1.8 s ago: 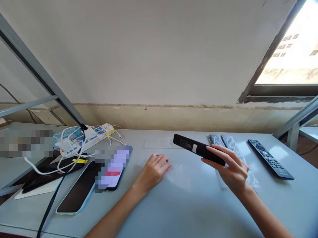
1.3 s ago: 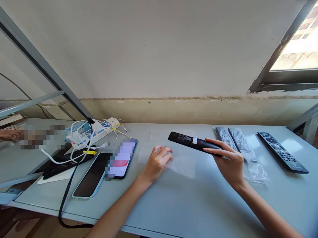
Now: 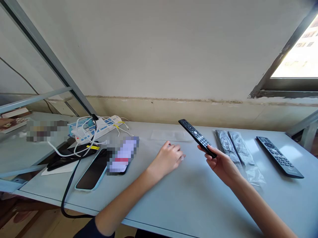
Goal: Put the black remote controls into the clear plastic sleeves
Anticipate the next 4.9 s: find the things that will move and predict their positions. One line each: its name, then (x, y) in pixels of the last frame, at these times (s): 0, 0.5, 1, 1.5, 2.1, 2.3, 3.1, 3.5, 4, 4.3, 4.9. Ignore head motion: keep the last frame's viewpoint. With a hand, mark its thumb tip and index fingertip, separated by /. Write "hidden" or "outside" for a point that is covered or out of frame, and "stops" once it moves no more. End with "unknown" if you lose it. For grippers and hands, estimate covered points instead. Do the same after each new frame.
black remote control: (197, 138) (204, 134) (200, 136) (205, 152) (205, 154) (204, 155) (199, 137) (206, 135) (209, 144) (206, 153) (203, 152)
clear plastic sleeve: (166, 155) (163, 148) (168, 150) (165, 151) (156, 152) (156, 153) (160, 145) (162, 145) (166, 147) (166, 148) (162, 153)
left hand: (183, 156)/(179, 158) (174, 146)/(176, 150) (177, 148)/(178, 143) (174, 150)/(179, 145) (174, 154)/(184, 150) (179, 157)/(185, 150) (170, 147)/(175, 151) (173, 145)/(174, 152) (176, 145)/(178, 143) (177, 146)/(178, 144) (177, 153)/(180, 151)
right hand: (207, 145)/(202, 144) (208, 147)/(210, 136) (208, 148)/(207, 137) (221, 148)/(213, 150) (223, 149)/(214, 151) (221, 150)/(212, 153) (206, 146)/(202, 136) (218, 147)/(209, 147) (221, 144)/(216, 143) (224, 144)/(217, 147) (221, 138)/(210, 145)

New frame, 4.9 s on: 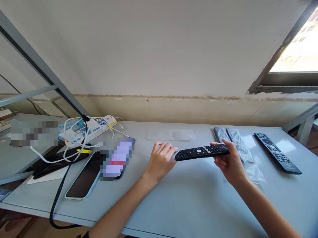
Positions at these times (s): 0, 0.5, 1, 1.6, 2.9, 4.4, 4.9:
black remote control: (202, 153) (199, 156) (183, 164) (183, 160) (174, 158) (266, 142) (253, 148)
clear plastic sleeve: (159, 154) (161, 157) (160, 159) (173, 159) (184, 159) (269, 145) (256, 154)
left hand: (175, 153)/(178, 152) (178, 159)/(178, 157) (179, 159)/(179, 157) (181, 158)/(182, 153) (187, 163)/(185, 149) (187, 169)/(198, 164) (189, 173)/(199, 168)
right hand: (221, 138)/(209, 145) (220, 142)/(208, 147) (191, 163)/(185, 160) (196, 159)/(185, 151) (198, 156)/(192, 151) (277, 140)/(272, 140) (260, 159)/(261, 161)

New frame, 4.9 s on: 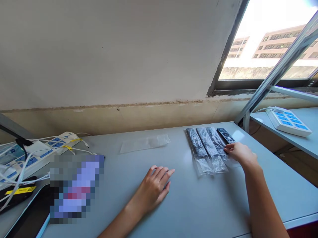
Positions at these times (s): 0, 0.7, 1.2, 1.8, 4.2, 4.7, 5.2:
black remote control: (226, 137) (226, 137) (226, 137) (226, 137) (231, 139) (234, 142) (231, 140)
clear plastic sleeve: (219, 147) (220, 149) (217, 146) (216, 146) (220, 153) stops
clear plastic sleeve: (145, 143) (145, 143) (145, 143) (145, 143) (151, 161) (153, 169) (155, 169)
left hand: (166, 180)/(175, 172) (150, 161)/(154, 156) (155, 166)/(160, 161) (158, 169)/(164, 164) (143, 161)/(145, 157) (149, 164)/(153, 160) (163, 181)/(166, 170)
right hand: (223, 150)/(223, 152) (219, 139)/(217, 136) (215, 142)/(211, 139) (217, 139)/(212, 139) (226, 139)/(227, 136) (216, 140)/(213, 138) (226, 142)/(230, 138)

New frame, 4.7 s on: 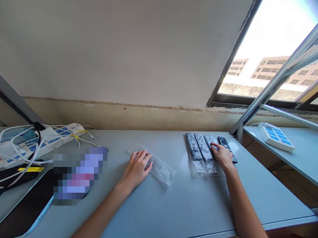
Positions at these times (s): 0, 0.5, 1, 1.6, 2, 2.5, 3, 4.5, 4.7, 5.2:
black remote control: (227, 149) (225, 147) (206, 148) (174, 149) (174, 149) (174, 144) (181, 142) (154, 171) (159, 164) (155, 159)
clear plastic sleeve: (153, 165) (154, 165) (144, 160) (139, 159) (137, 162) (137, 159) (140, 157) (141, 169) (149, 164) (152, 159)
left hand: (149, 160)/(153, 158) (160, 177)/(164, 168) (149, 159)/(152, 165) (141, 162)/(155, 156) (146, 160)/(154, 163) (143, 157)/(149, 162) (151, 159)/(152, 151) (161, 169)/(158, 164) (158, 164)/(157, 157) (151, 163)/(153, 153)
right hand: (211, 146)/(209, 145) (220, 148)/(224, 146) unknown

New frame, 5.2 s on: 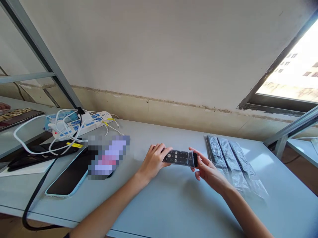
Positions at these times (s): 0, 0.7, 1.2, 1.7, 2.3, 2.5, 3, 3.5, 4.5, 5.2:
black remote control: (241, 158) (241, 158) (241, 158) (238, 151) (236, 153) (231, 151) (204, 151) (190, 161) (167, 138) (167, 138)
black remote control: (175, 157) (163, 163) (172, 161) (194, 150) (195, 147) (196, 151) (183, 160) (165, 187) (173, 178) (172, 172)
clear plastic sleeve: (246, 167) (246, 167) (246, 167) (242, 161) (239, 159) (234, 158) (211, 159) (198, 164) (175, 140) (175, 140)
clear plastic sleeve: (171, 157) (167, 166) (179, 162) (199, 158) (199, 155) (199, 159) (190, 170) (176, 190) (183, 178) (182, 174)
black remote in plastic sleeve: (217, 153) (217, 153) (217, 153) (217, 153) (215, 149) (213, 150) (191, 156) (175, 178) (177, 167) (174, 161)
black remote in plastic sleeve: (229, 155) (229, 155) (229, 155) (227, 153) (225, 150) (221, 150) (199, 154) (183, 169) (178, 155) (176, 152)
left hand: (169, 160)/(172, 150) (175, 176)/(183, 163) (188, 170)/(193, 158) (206, 162)/(207, 164) (206, 170)/(211, 160) (203, 175)/(203, 145) (198, 191)/(209, 154) (189, 194)/(189, 160) (189, 172)/(181, 153) (183, 164)/(179, 147)
right hand: (197, 157)/(186, 149) (182, 169)/(180, 160) (218, 148)/(214, 146) (234, 151)/(234, 146) (220, 154)/(230, 151) (215, 153)/(222, 148) (195, 159)/(194, 150) (186, 164)/(180, 157) (204, 152)/(198, 149) (192, 161)/(188, 150)

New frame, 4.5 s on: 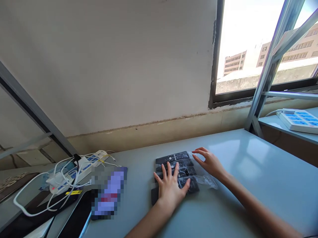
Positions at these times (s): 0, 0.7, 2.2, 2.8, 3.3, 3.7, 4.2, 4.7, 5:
black remote control: (175, 190) (171, 185) (165, 182) stops
clear plastic sleeve: (185, 188) (181, 184) (174, 181) stops
black remote in plastic sleeve: (175, 178) (171, 174) (165, 169) stops
black remote in plastic sleeve: (174, 167) (170, 165) (162, 162) stops
left hand: (187, 179)/(176, 163) (179, 173)/(173, 159) (139, 164)/(144, 156) stops
right hand: (192, 155)/(189, 154) (187, 167)/(182, 159) (191, 157)/(186, 151) stops

